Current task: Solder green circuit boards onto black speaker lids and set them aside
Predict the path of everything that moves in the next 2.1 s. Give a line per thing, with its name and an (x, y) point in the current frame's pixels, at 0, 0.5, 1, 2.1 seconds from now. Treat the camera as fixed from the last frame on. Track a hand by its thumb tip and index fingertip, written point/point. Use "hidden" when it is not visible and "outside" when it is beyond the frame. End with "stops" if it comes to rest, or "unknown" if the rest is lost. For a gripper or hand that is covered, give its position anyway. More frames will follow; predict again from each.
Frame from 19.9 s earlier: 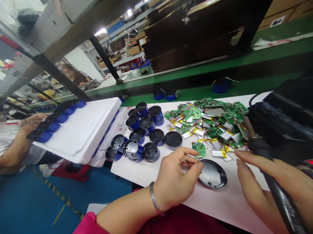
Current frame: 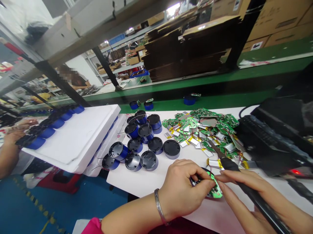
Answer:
right hand: (230, 191)/(217, 176) (229, 203)/(232, 185) (227, 182)/(228, 168) unknown

